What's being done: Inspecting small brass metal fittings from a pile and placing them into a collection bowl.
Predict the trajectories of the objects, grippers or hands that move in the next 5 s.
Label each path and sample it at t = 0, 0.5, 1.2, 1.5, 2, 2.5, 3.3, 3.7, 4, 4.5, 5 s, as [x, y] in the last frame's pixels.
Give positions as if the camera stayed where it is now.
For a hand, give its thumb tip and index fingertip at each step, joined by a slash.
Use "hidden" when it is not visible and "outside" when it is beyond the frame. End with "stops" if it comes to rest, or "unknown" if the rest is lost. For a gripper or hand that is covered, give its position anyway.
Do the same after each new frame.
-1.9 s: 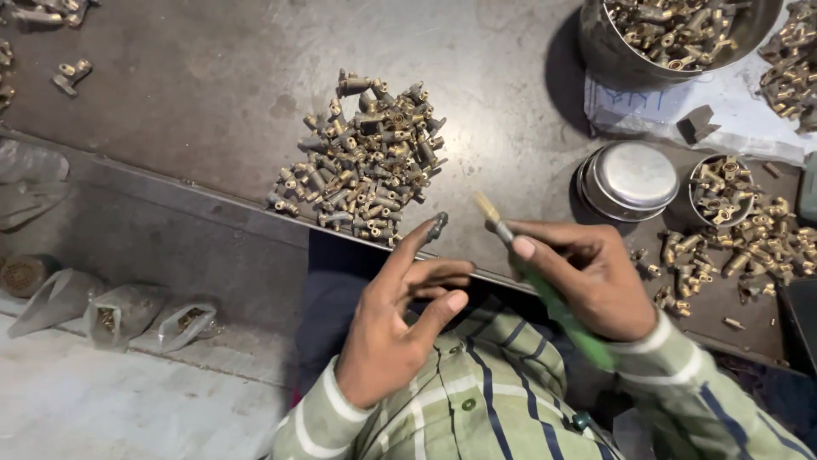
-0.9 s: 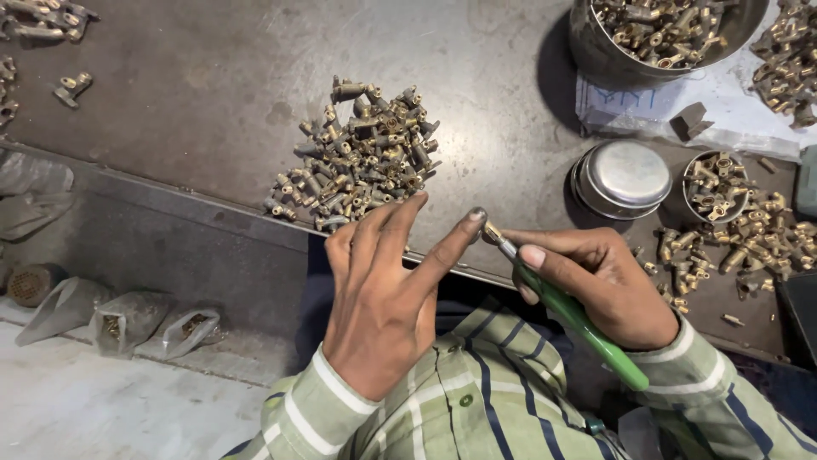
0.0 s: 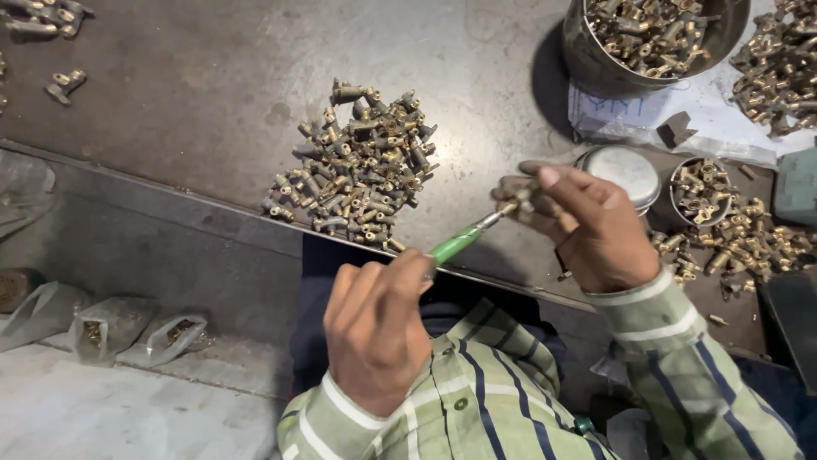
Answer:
green-handled tool: [453, 245] [433, 258] [450, 258] [457, 255] [445, 266] [424, 261] [388, 232] [463, 239] [463, 252] [405, 313] [436, 278]
flanged brass fitting: [530, 199] [509, 206] [514, 210] [520, 204] [533, 216] [502, 227] hidden hidden hidden hidden hidden
flanged brass fitting: hidden hidden hidden hidden hidden hidden [428, 160] [513, 202] [502, 212] [448, 263] hidden
left hand: [410, 272]/[415, 246] [398, 271]/[389, 235] [425, 269]/[417, 237] [440, 274]/[429, 236] [429, 280]/[411, 240] [404, 269]/[393, 219] [372, 246]/[348, 208] [437, 261]/[430, 222] [438, 272]/[424, 234] [395, 330]/[378, 292] [419, 292]/[400, 257]
right hand: [549, 179]/[522, 168] [536, 207]/[520, 185] [532, 202]/[518, 196] [543, 195]/[528, 190] [576, 192]/[536, 187] [546, 193]/[521, 184] [444, 174]/[444, 162] [527, 193]/[517, 192] [502, 208]/[499, 198] [442, 275]/[433, 256] [473, 216]/[463, 200]

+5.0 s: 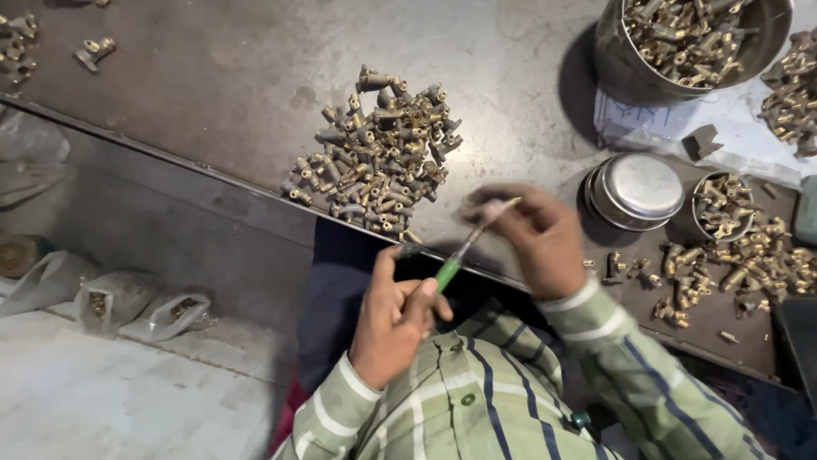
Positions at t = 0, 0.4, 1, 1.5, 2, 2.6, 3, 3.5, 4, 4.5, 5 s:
green-handled tool: [449, 270] [481, 256] [587, 314] [599, 313] [494, 222] [484, 236] [476, 235] [459, 255] [479, 248] [468, 254] [450, 252]
flanged brass fitting: hidden hidden hidden hidden [558, 216] [536, 204] [526, 203] [524, 209] [537, 202] [554, 203] [527, 219]
left hand: [432, 283]/[414, 247] [483, 276]/[437, 217] [445, 264]/[503, 202] [432, 258]/[518, 204] [487, 263]/[457, 209] [447, 262]/[467, 231] [426, 260]/[439, 226] [425, 259]/[417, 219] [457, 262]/[451, 227] [453, 257]/[440, 216] [436, 256]/[424, 208]
right hand: [492, 209]/[482, 193] [493, 246]/[475, 227] [553, 258]/[521, 231] [567, 249]/[526, 232] [516, 196]/[497, 192] [557, 191]/[534, 176] [552, 192]/[535, 181] [540, 210]/[527, 200] [557, 197]/[541, 190] [573, 203]/[555, 188] [552, 196]/[529, 188]

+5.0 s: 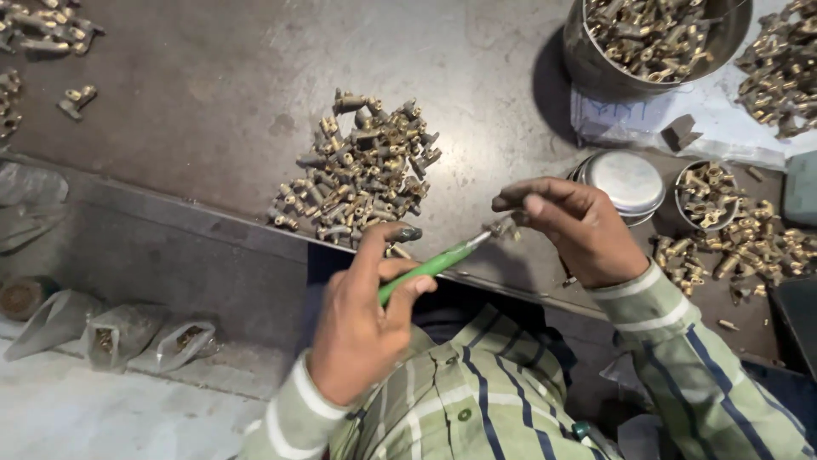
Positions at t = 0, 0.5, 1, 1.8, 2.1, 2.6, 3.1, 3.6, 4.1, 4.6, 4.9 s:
green-handled tool: [430, 267] [440, 203] [376, 248] [382, 319] [415, 289] [475, 291] [560, 323] [577, 324] [574, 317] [506, 265] [427, 254]
flanged brass fitting: hidden hidden [464, 169] [424, 278] [442, 250] hidden hidden hidden hidden hidden [503, 220]
left hand: [417, 271]/[402, 224] [422, 221]/[400, 172] [362, 262]/[338, 228] [378, 327]/[358, 296] [406, 298]/[385, 262] [466, 288]/[440, 236] [417, 289]/[462, 225] [418, 268]/[482, 224] [419, 291]/[486, 234] [480, 285]/[439, 208] [412, 267]/[394, 232]
right hand: [532, 203]/[510, 196] [496, 177]/[494, 170] [476, 165]/[472, 159] [511, 218]/[492, 206] [455, 245]/[445, 231] [491, 257]/[469, 244] [523, 273]/[498, 249] [540, 265]/[504, 256] [539, 254]/[500, 253] [510, 209]/[488, 207] [526, 200]/[498, 187]

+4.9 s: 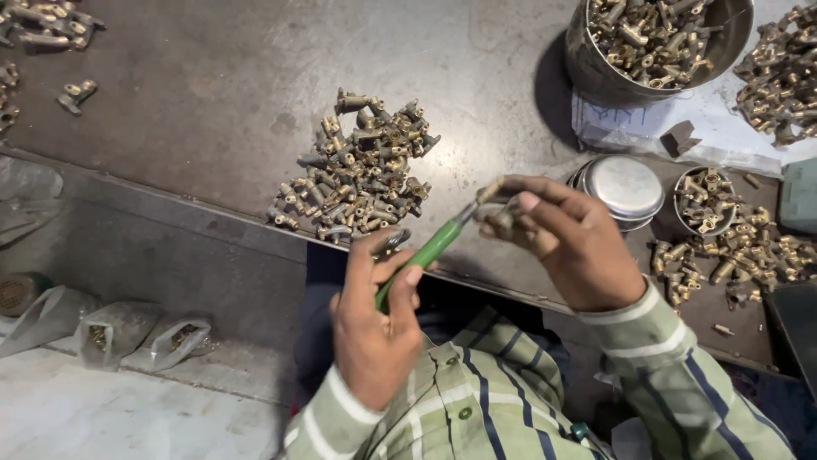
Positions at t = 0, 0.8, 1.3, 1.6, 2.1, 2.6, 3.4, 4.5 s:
green-handled tool: [428, 253] [434, 257] [455, 266] [459, 265] [445, 272] [430, 272] [429, 216] [414, 285]
flanged brass fitting: [503, 220] [500, 211] [512, 215] [512, 217] [520, 202] [505, 226] hidden hidden
flanged brass fitting: hidden hidden hidden hidden hidden hidden [476, 160] [457, 228]
left hand: [412, 266]/[394, 232] [402, 280]/[405, 240] [423, 273]/[409, 235] [432, 274]/[421, 236] [434, 281]/[419, 243] [414, 279]/[403, 235] [416, 235]/[393, 188] [409, 295]/[397, 250]
right hand: [526, 200]/[498, 187] [526, 207]/[509, 190] [529, 213]/[515, 201] [530, 208]/[515, 202] [557, 182]/[537, 178] [515, 229]/[502, 217] [464, 160]/[465, 139] [468, 249]/[468, 233]

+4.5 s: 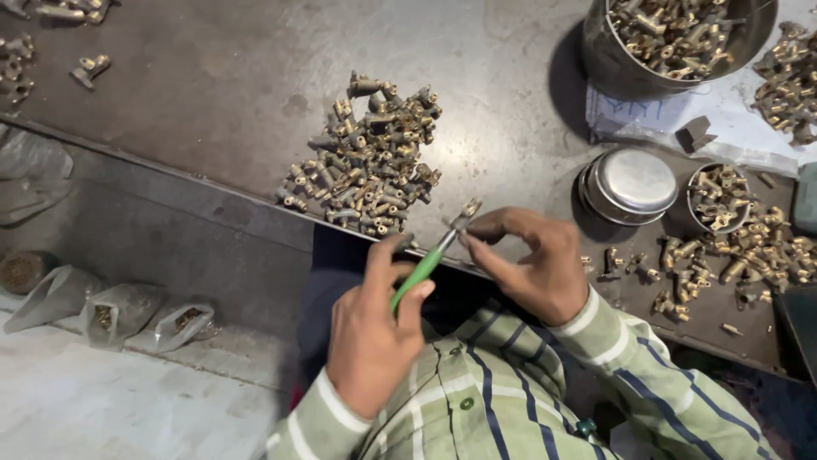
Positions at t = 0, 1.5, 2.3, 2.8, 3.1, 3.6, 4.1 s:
green-handled tool: [421, 270] [573, 318] [583, 317] [575, 314] [575, 302] [463, 228] [476, 237]
flanged brass fitting: [466, 215] hidden hidden hidden hidden [527, 208] [531, 201]
left hand: [416, 280]/[405, 234] [472, 289]/[486, 197] [443, 266]/[498, 194] [443, 272]/[487, 203] [453, 270]/[486, 199] [461, 260]/[427, 208] [433, 268]/[442, 230]
right hand: [476, 237]/[477, 220] [535, 267]/[505, 239] [542, 266]/[509, 236] [535, 266]/[509, 231] [541, 253]/[513, 221] [497, 208]/[489, 196] [571, 176]/[542, 169]

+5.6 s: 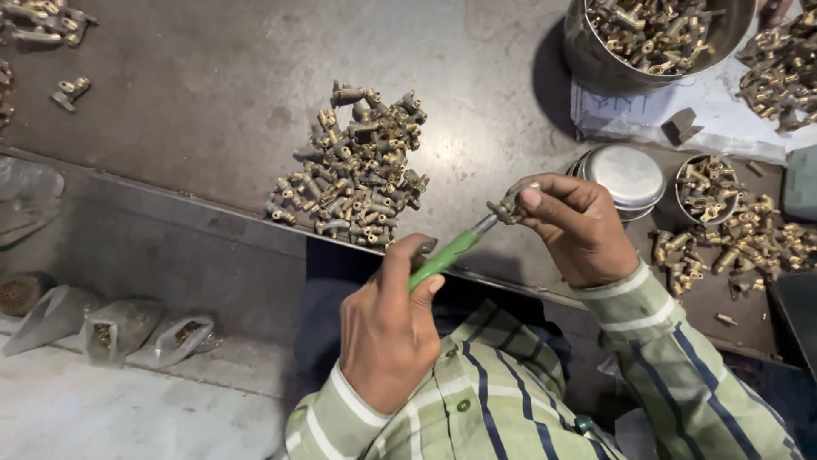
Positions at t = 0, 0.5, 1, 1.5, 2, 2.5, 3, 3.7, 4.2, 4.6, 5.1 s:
green-handled tool: [447, 257] [439, 272] [455, 275] [457, 275] [436, 261] [448, 260] [437, 228] [365, 240] [293, 260] [325, 245] [349, 302]
flanged brass fitting: [512, 204] [515, 219] [514, 216] [558, 181] [507, 216] [500, 230] hidden hidden hidden hidden hidden
flanged brass fitting: hidden hidden hidden hidden hidden hidden hidden hidden [404, 91] [410, 194] [406, 260]
left hand: [429, 279]/[417, 237] [422, 277]/[406, 231] [427, 284]/[420, 247] [433, 281]/[427, 245] [418, 276]/[408, 244] [418, 287]/[417, 255] [419, 234]/[423, 184] [359, 252]/[330, 215] [287, 269]/[255, 243] [319, 261]/[297, 235] [340, 315]/[323, 280]
right hand: [534, 198]/[517, 192] [554, 204]/[526, 200] [535, 209]/[519, 192] [597, 168]/[581, 152] [526, 212]/[509, 201] [523, 217]/[509, 207] [574, 181]/[553, 179] [471, 141]/[469, 135] [415, 95]/[417, 92] [426, 190]/[421, 176] [424, 262]/[421, 239]

